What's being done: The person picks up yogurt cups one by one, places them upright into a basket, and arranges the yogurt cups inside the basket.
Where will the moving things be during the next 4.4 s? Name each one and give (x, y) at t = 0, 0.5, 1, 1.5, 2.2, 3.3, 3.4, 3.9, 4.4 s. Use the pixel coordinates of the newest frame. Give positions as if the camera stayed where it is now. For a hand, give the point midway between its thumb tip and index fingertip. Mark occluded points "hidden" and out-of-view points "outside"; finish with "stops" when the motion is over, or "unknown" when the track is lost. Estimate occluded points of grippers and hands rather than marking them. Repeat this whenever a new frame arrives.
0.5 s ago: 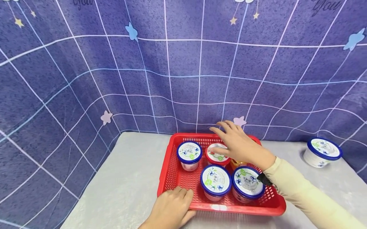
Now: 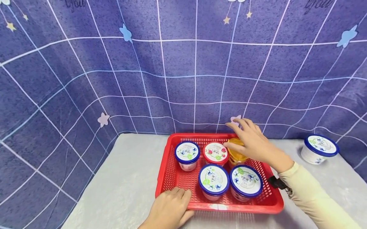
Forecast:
right hand: (221, 134) (242, 135) (260, 136) (277, 135) (292, 132) (303, 138) (303, 138) (303, 137) (299, 133)

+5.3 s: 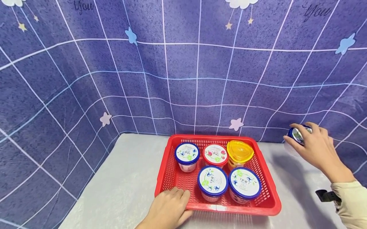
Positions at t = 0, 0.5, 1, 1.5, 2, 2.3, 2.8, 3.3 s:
white yogurt cup with blue-rimmed lid: (298, 140) (292, 136) (278, 133) (252, 134) (231, 140) (215, 146) (185, 158) (167, 173)
right hand: (285, 132) (277, 130) (261, 130) (236, 132) (217, 138) (202, 146) (176, 160) (160, 175)

